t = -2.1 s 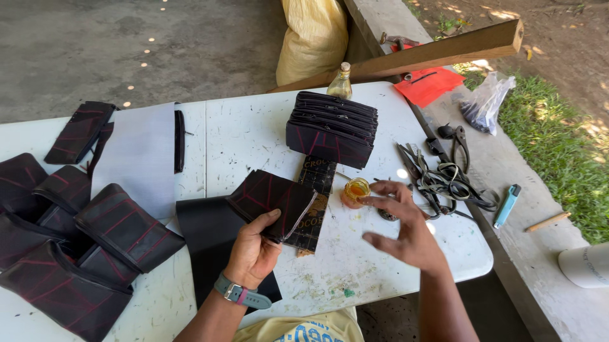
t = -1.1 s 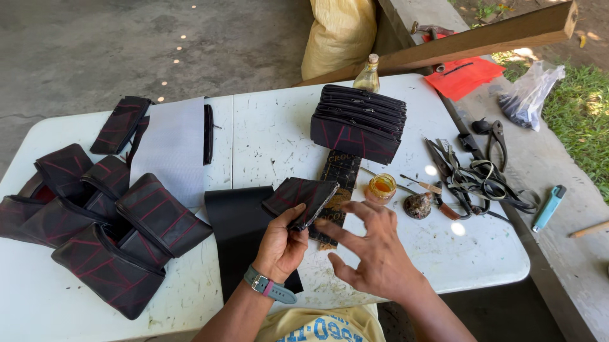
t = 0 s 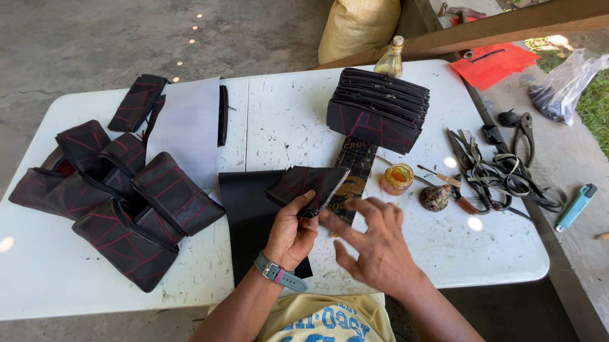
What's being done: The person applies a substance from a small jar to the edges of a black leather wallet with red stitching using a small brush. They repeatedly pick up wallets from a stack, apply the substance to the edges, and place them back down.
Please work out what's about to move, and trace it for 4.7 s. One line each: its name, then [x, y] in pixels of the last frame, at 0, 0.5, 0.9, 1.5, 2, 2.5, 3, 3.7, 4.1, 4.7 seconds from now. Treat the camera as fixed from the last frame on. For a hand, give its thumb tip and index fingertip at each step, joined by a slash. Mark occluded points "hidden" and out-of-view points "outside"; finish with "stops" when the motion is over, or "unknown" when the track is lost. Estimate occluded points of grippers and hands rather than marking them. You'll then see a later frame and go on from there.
black leather wallet with red stitching: [307, 190] [309, 193] [313, 191] [310, 192] [308, 194] [262, 204] [238, 250] [241, 268] [240, 261] [247, 247]
left hand: [307, 193]/[306, 195] [306, 198]/[308, 200] [307, 199]/[309, 197] [307, 195]/[310, 198] [307, 198]/[307, 197] [272, 215]/[273, 202] [221, 235]/[255, 241] [229, 254]/[260, 253] [225, 246]/[258, 248] [222, 234]/[259, 231]
right hand: [339, 244]/[324, 216] [348, 227]/[330, 196] [366, 215]/[372, 169] [328, 246]/[313, 226] [359, 211]/[348, 188] [389, 197]/[394, 181] [403, 217]/[405, 195] [363, 294]/[336, 248] [368, 312]/[337, 279] [384, 218]/[384, 194]

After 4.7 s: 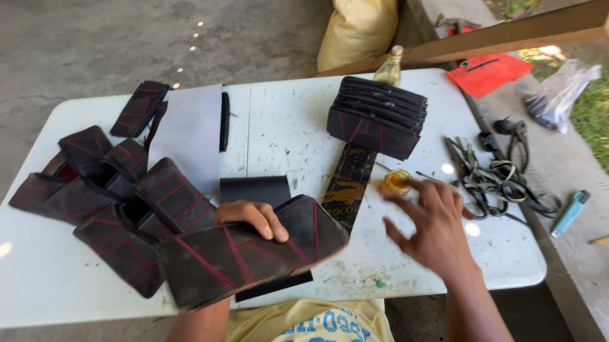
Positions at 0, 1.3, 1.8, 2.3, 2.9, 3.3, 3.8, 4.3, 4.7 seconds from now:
black leather wallet with red stitching: [253, 252] [330, 258] [320, 244] [312, 236] [306, 232] [310, 228] [293, 213] [279, 204] [281, 207]
left hand: [228, 239]/[265, 236] [329, 275]/[335, 255] [326, 277]/[323, 238] [314, 259]/[313, 231] [318, 271]/[320, 248] [327, 272]/[323, 242] [320, 254]/[307, 219] [300, 237]/[302, 216] [306, 241]/[305, 224]
right hand: [387, 224]/[388, 200] [366, 232]/[349, 185] [367, 242]/[347, 204] [391, 223]/[388, 200] [383, 214]/[388, 183] [372, 257]/[349, 215] [372, 263]/[354, 224] [390, 228]/[388, 203] [385, 198]/[394, 180]

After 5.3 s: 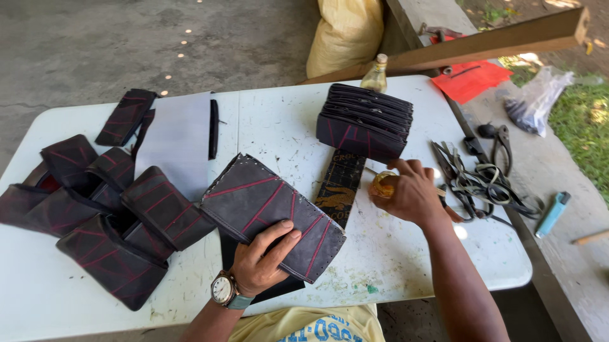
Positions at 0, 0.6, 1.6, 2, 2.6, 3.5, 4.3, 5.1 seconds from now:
black leather wallet with red stitching: [272, 217] [283, 218] [269, 206] [265, 204] [263, 201] [263, 198] [263, 194] [261, 218]
left hand: [298, 250]/[297, 234] [311, 254]/[303, 230] [302, 238]/[282, 209] [298, 234]/[277, 204] [298, 235]/[283, 210] [295, 226]/[279, 197] [298, 226]/[279, 195] [260, 216]/[245, 218]
right hand: [371, 197]/[381, 183] [375, 249]/[349, 212] [341, 257]/[341, 218] [340, 272]/[335, 234] [389, 194]/[386, 180] [333, 270]/[332, 216] [332, 282]/[310, 258] [375, 200]/[380, 184]

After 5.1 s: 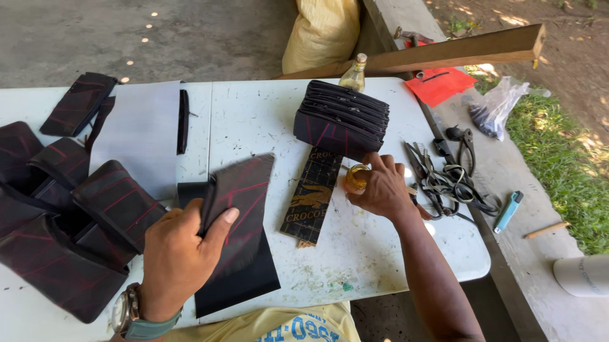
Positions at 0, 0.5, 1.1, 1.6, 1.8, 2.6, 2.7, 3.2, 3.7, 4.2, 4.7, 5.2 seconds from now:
black leather wallet with red stitching: [235, 215] [252, 237] [272, 280] [276, 283] [276, 283] [270, 274] [267, 271] [268, 261] [273, 254] [276, 254] [272, 242] [271, 238]
left hand: [234, 212]/[217, 214] [248, 215]/[251, 205] [285, 264]/[305, 238] [294, 266]/[311, 240] [294, 264]/[309, 235] [287, 249]/[299, 221] [281, 244]/[296, 214] [278, 233]/[287, 206] [278, 224]/[281, 194] [278, 225]/[283, 193] [269, 215]/[273, 188] [265, 251]/[270, 217]
right hand: [349, 197]/[355, 181] [350, 201]/[353, 182] [379, 246]/[348, 221] [350, 246]/[330, 220] [347, 249]/[331, 226] [345, 250]/[330, 221] [351, 252]/[339, 224] [352, 244]/[343, 217] [331, 237]/[326, 207] [329, 241]/[324, 210] [344, 235]/[339, 214] [359, 192]/[357, 178]

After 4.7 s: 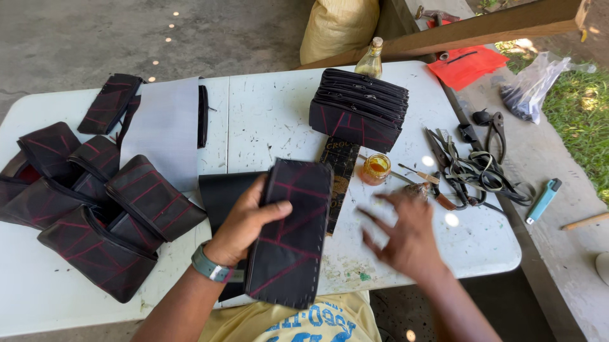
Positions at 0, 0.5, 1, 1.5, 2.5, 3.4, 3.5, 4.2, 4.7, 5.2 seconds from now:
black leather wallet with red stitching: [290, 233] [289, 229] [296, 217] [290, 206] [255, 190] [260, 191] [271, 197] [274, 191] [249, 180] [253, 183]
left hand: [287, 206]/[292, 179] [283, 242]/[288, 209] [298, 228]/[295, 203] [294, 216]/[291, 195] [266, 204]/[260, 181] [268, 205]/[262, 186] [276, 207]/[271, 187] [279, 202]/[273, 178] [261, 193]/[247, 170] [264, 199]/[258, 184]
right hand: [364, 227]/[359, 206] [381, 184]/[379, 170] [379, 234]/[340, 188] [345, 237]/[326, 192] [388, 183]/[389, 166] [386, 194]/[388, 174] [385, 208]/[381, 186] [352, 239]/[331, 207] [338, 243]/[338, 198] [383, 190]/[384, 170]

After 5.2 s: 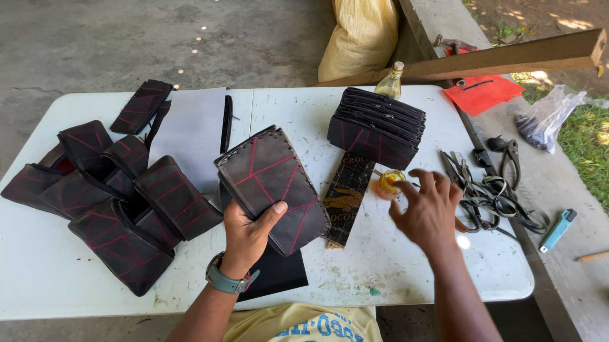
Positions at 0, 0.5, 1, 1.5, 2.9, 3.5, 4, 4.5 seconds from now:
black leather wallet with red stitching: [273, 189] [291, 202] [281, 185] [280, 179] [303, 190] [306, 226] [305, 194] [274, 150]
left hand: [282, 204]/[277, 190] [287, 216]/[286, 192] [301, 212]/[296, 198] [298, 206]/[291, 187] [304, 201]/[308, 188] [298, 219]/[307, 214] [302, 214]/[292, 188] [267, 170]/[271, 157]
right hand: [394, 204]/[397, 186] [397, 197]/[398, 187] [354, 255]/[355, 205] [349, 260]/[345, 217] [361, 225]/[349, 203] [412, 220]/[436, 186] [364, 239]/[350, 209] [406, 195]/[462, 149]

